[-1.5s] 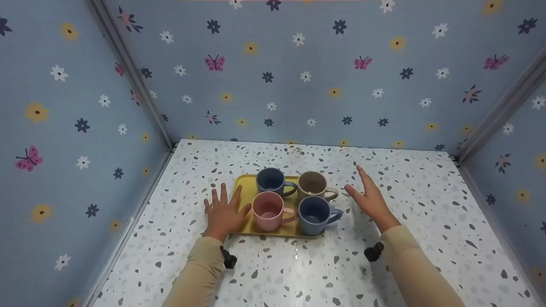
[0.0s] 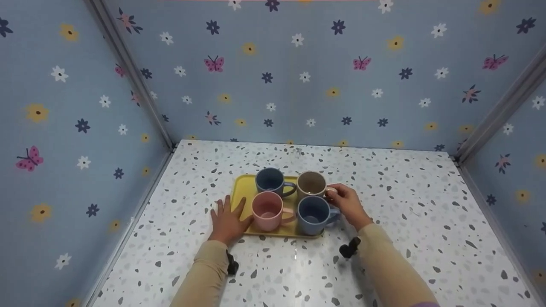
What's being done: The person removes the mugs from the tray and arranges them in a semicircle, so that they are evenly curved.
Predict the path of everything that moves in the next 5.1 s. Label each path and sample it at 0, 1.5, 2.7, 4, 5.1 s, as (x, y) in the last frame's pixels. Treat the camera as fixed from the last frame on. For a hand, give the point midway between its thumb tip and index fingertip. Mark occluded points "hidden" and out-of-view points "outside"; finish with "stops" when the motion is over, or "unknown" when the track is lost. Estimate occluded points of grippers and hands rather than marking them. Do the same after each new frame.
beige mug: (311, 186) (344, 178) (371, 182) (376, 183) (376, 183)
right hand: (320, 185) (355, 175) (381, 179) (387, 177) (367, 164)

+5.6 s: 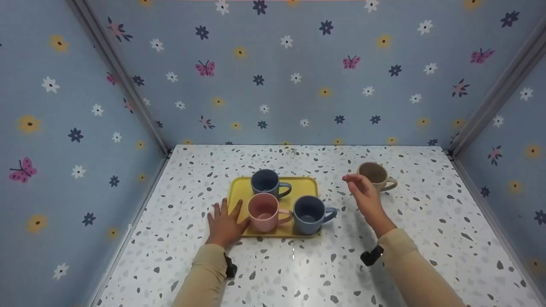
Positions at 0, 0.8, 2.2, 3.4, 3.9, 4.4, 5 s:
wide blue mug: (309, 214) (309, 214) (327, 203) (372, 206) (383, 203) (392, 201) (396, 196)
right hand: (342, 176) (325, 198) (339, 197) (384, 201) (396, 199) (405, 197) (409, 191)

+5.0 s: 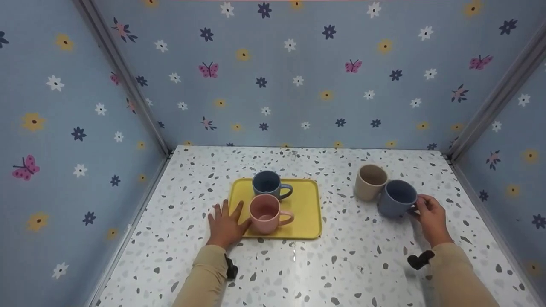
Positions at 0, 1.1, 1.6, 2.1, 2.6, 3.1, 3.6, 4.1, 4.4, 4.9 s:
right hand: (409, 194) (411, 176) (387, 161) (359, 161) (333, 172) (309, 183) (294, 194) (285, 200) (278, 205) (277, 208)

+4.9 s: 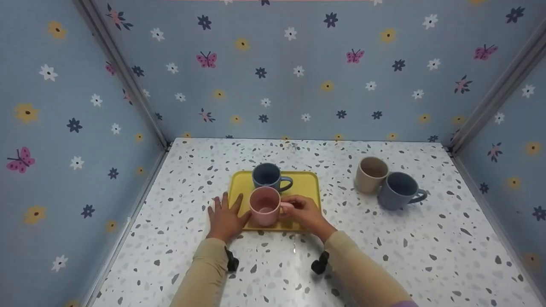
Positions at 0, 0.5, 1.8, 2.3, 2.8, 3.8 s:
pink mug: (265, 206) (267, 207) (313, 197) (336, 197) (356, 200) (390, 216)
right hand: (277, 200) (279, 198) (327, 189) (350, 190) (370, 194) (404, 210)

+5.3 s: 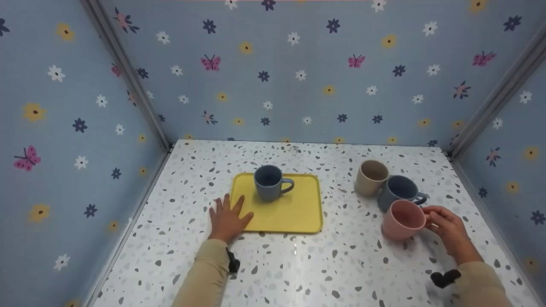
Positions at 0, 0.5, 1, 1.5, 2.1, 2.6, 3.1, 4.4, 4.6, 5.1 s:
dark blue mug: (269, 182) (269, 182) (269, 182) (269, 182) (269, 182) (269, 182) (268, 183) (299, 174) (308, 172) (324, 174)
right hand: (420, 207) (428, 181) (397, 160) (353, 152) (316, 160) (295, 169) (281, 176) (312, 173) (320, 173) (336, 175)

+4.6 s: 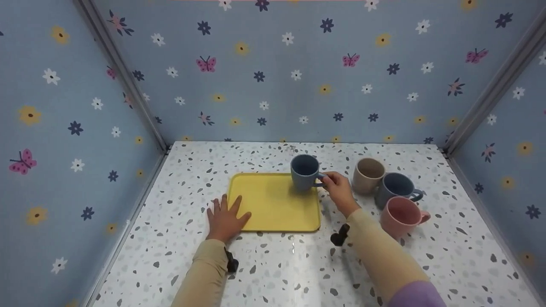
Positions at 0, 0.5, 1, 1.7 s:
dark blue mug: (305, 171) (321, 173) (331, 175) (337, 178)
right hand: (317, 171) (332, 174) (344, 177) (349, 182)

